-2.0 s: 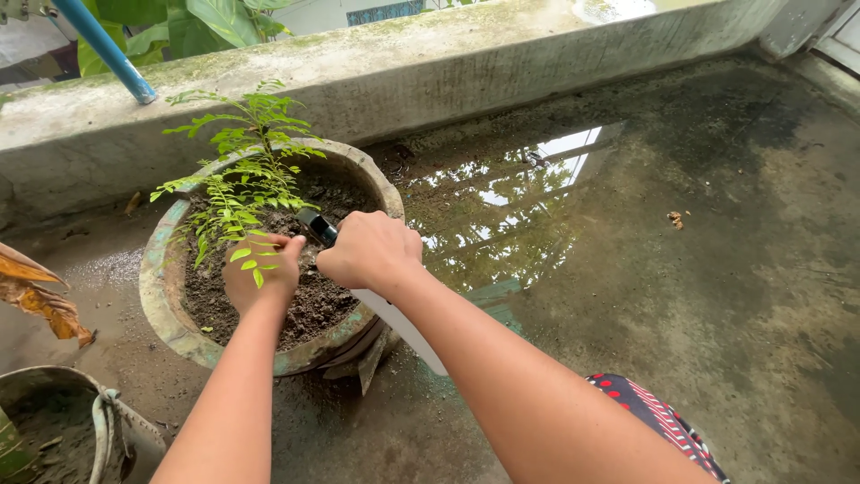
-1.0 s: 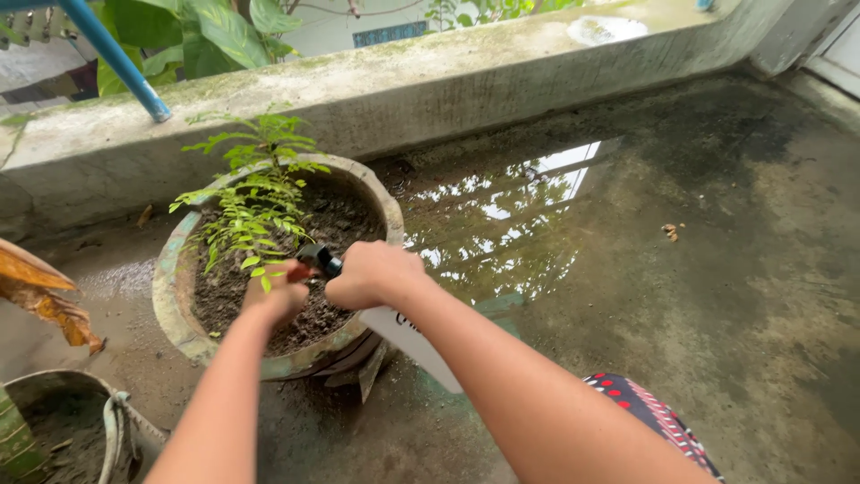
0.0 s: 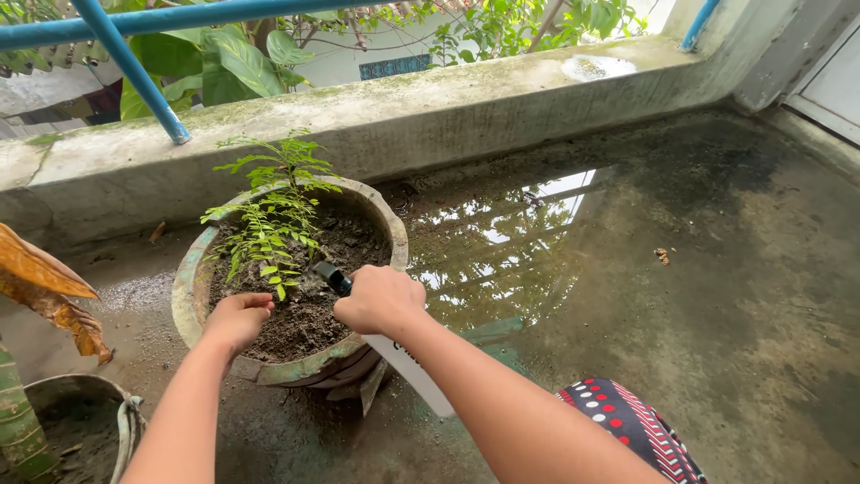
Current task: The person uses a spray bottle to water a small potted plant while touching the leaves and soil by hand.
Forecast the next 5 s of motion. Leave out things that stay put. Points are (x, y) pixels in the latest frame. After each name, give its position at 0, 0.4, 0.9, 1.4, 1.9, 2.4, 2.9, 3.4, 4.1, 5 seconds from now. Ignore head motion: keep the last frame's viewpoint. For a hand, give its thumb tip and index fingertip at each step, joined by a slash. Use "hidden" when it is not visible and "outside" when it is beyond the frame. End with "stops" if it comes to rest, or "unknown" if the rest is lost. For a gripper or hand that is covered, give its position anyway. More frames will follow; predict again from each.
white spray bottle with black nozzle: (391, 347) (408, 332) (415, 329) (411, 336) (407, 338) (421, 304) (400, 315) (389, 327) (392, 327) (373, 337)
left hand: (265, 313)/(271, 298) (301, 297)/(303, 279) (306, 287)/(303, 270) (308, 288)/(305, 269) (311, 294)/(306, 269) (348, 282)/(355, 242) (253, 232)/(220, 200) (278, 253)/(282, 250) (275, 262)/(273, 255) (265, 239)/(263, 234)
right hand: (355, 308)/(358, 305) (379, 300)/(375, 266) (388, 292)/(383, 264) (381, 298)/(385, 297) (377, 303)/(379, 301) (384, 264)/(381, 256) (346, 272)/(346, 252) (335, 300)/(329, 263) (343, 315)/(328, 283) (294, 286)/(309, 274)

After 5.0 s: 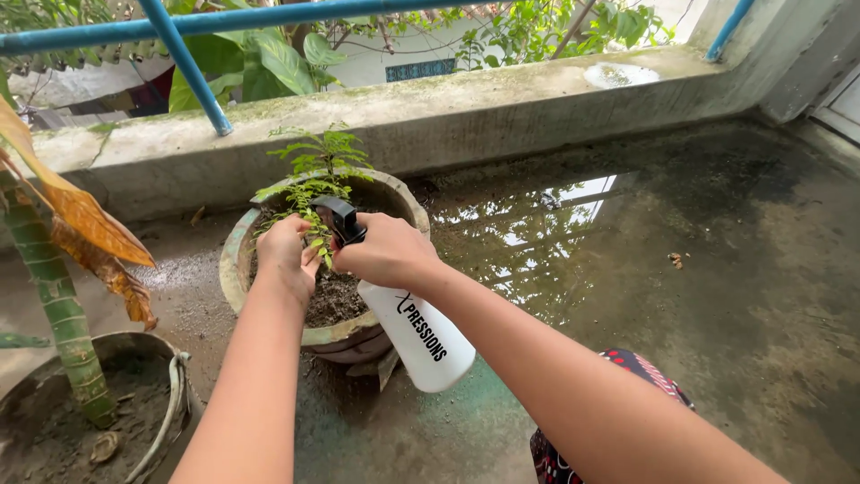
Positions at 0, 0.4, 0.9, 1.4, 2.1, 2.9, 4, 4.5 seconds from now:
white spray bottle with black nozzle: (400, 308) (390, 307) (397, 298) (417, 296) (414, 293) (393, 307) (409, 312) (403, 296)
left hand: (303, 221)/(301, 216) (298, 217)/(303, 212) (296, 224)/(296, 213) (306, 222)/(307, 221) (316, 231)/(308, 221) (317, 235)/(318, 221) (308, 241)/(304, 217) (309, 227)/(309, 218)
right hand: (335, 257)/(346, 250) (292, 233)/(337, 259) (314, 216)/(347, 238) (335, 231)/(362, 254) (350, 244)/(364, 259) (317, 249)/(337, 252) (331, 275)/(352, 288) (340, 239)/(355, 234)

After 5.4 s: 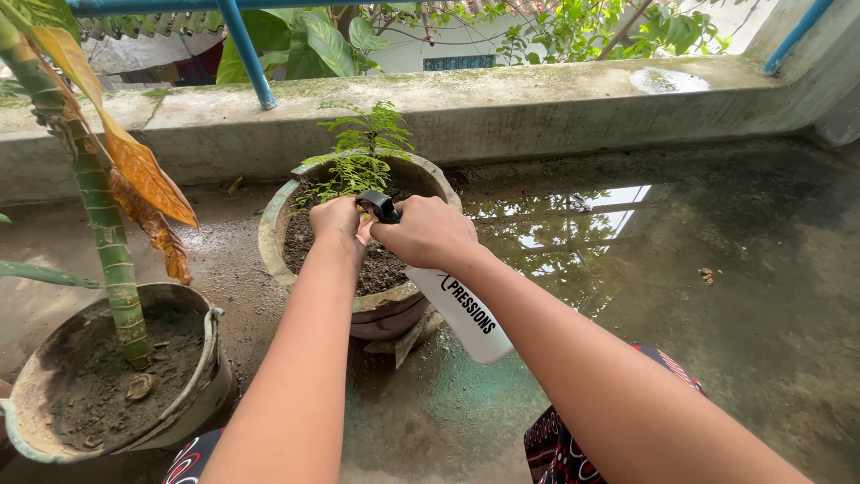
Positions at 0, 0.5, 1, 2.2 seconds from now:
white spray bottle with black nozzle: (443, 286) (457, 275) (454, 274) (483, 240)
left hand: (356, 202)/(358, 198) (365, 196)/(361, 195) (369, 193)/(364, 191) (375, 170)/(359, 135)
right hand: (376, 233)/(391, 229) (393, 219)/(411, 210) (391, 219)/(409, 235) (441, 170)/(449, 187)

